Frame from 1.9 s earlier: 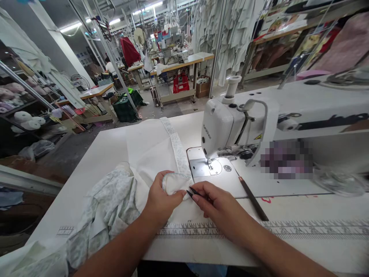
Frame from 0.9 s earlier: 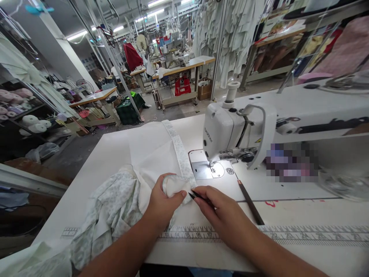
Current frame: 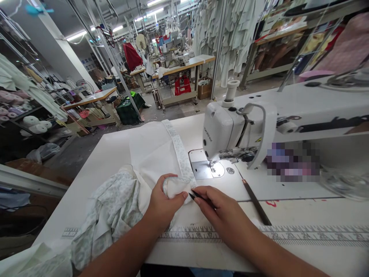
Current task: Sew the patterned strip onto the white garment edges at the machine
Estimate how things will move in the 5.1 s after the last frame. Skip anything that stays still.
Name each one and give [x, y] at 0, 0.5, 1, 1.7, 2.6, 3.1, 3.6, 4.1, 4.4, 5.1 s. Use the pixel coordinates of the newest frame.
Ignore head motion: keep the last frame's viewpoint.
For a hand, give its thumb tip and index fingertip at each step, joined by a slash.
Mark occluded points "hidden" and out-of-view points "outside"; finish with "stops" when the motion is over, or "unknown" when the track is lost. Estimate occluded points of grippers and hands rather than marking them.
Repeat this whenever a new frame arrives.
red-handled thread snips: [205, 202] [201, 203] [205, 199] [207, 198] [206, 204] [206, 204] [202, 204] [204, 204] [204, 204] [198, 204]
left hand: [187, 190]/[175, 178] [187, 192]/[175, 179] [190, 194]/[178, 180] [192, 196]/[179, 181] [190, 193]/[176, 179] stops

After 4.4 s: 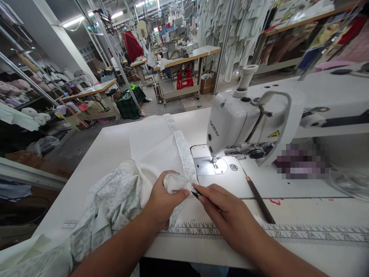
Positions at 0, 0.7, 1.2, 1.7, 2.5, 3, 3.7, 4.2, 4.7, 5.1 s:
red-handled thread snips: [208, 202] [202, 201] [204, 203] [277, 188] [284, 197] stops
left hand: [192, 189]/[178, 177] [191, 192]/[181, 180] [196, 195]/[184, 183] [193, 192]/[181, 179] [192, 191]/[178, 176] stops
right hand: [204, 197]/[190, 186] [205, 200]/[187, 188] [207, 205]/[190, 191] [274, 183]/[264, 171] [228, 217]/[201, 192] [221, 212]/[195, 190] [223, 213]/[195, 191] stops

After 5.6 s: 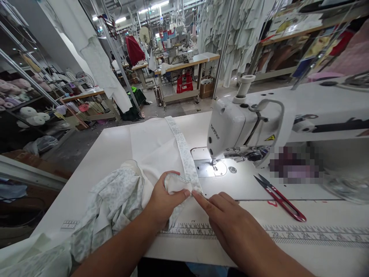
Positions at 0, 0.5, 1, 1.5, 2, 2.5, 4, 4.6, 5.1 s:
white garment with patterned trim: [148, 186] [148, 187] [149, 187] [148, 187] [149, 186] [148, 187] [148, 190] [167, 210] [174, 211]
left hand: [193, 190]/[179, 177] [191, 190]/[177, 176] [191, 190]/[178, 176] [192, 189]/[178, 176] [190, 191]/[180, 179] [189, 192]/[183, 181] [193, 193]/[186, 181] [187, 272]/[179, 269] [209, 221]/[206, 197]
right hand: [215, 212]/[192, 191] [219, 213]/[193, 192] [219, 212]/[193, 192] [220, 214]/[194, 192] [210, 211]/[191, 194] [208, 214]/[188, 198] [226, 183]/[232, 194] [237, 204]/[224, 196] [246, 241]/[231, 230]

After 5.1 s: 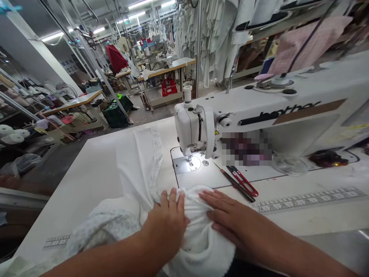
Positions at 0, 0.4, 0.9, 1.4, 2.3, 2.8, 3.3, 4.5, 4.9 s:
white garment with patterned trim: [155, 208] [156, 201] [155, 199] [154, 200] [155, 200] [154, 200] [157, 199] [159, 195] [159, 196]
red-handled thread snips: [243, 181] [243, 181] [243, 181] [243, 181] [243, 181] [243, 181] [243, 171] [210, 184] [205, 186]
left hand: [186, 211]/[183, 190] [202, 215]/[198, 190] [206, 222]/[199, 193] [205, 224]/[200, 194] [204, 224]/[200, 193] [195, 204]/[194, 189] [189, 184]/[190, 190] stops
right hand: [213, 222]/[202, 216] [209, 228]/[202, 204] [200, 184]/[197, 184] [200, 183]/[198, 182] [193, 185]/[191, 178] [230, 174]/[233, 174] [245, 173]/[235, 166] [199, 185]/[202, 180] [200, 189]/[204, 183]

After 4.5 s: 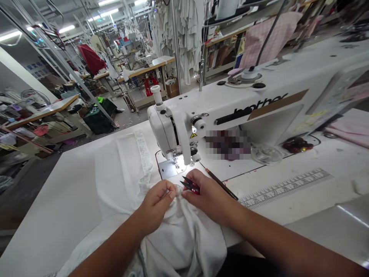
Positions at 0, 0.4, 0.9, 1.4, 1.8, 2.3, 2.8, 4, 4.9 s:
white garment with patterned trim: [142, 212] [141, 212] [142, 211] [141, 213] [140, 211] [140, 213] [139, 211] [141, 217] [147, 202]
red-handled thread snips: [195, 188] [191, 191] [195, 188] [194, 195] [194, 190] [197, 203] [217, 169] [230, 170] [230, 170]
left hand: [175, 191]/[174, 199] [176, 193]/[176, 201] [178, 194]/[178, 199] [176, 195]/[177, 201] [177, 197]/[179, 199] [173, 194]/[181, 199] [184, 213]/[188, 213] [179, 217]/[186, 217] [170, 182]/[177, 187]
right hand: [184, 191]/[187, 185] [185, 195]/[189, 188] [187, 191]/[188, 184] [209, 202]/[190, 191] [198, 194]/[190, 190] [202, 204]/[193, 200] [213, 173]/[211, 163] [188, 207]/[191, 214] [185, 181]/[181, 176]

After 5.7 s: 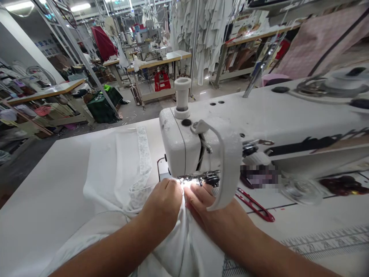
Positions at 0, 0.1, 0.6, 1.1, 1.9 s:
right hand: [196, 199]/[186, 196] [196, 201]/[185, 194] [196, 202]/[185, 190] [195, 202]/[187, 195] [197, 187]/[200, 192]

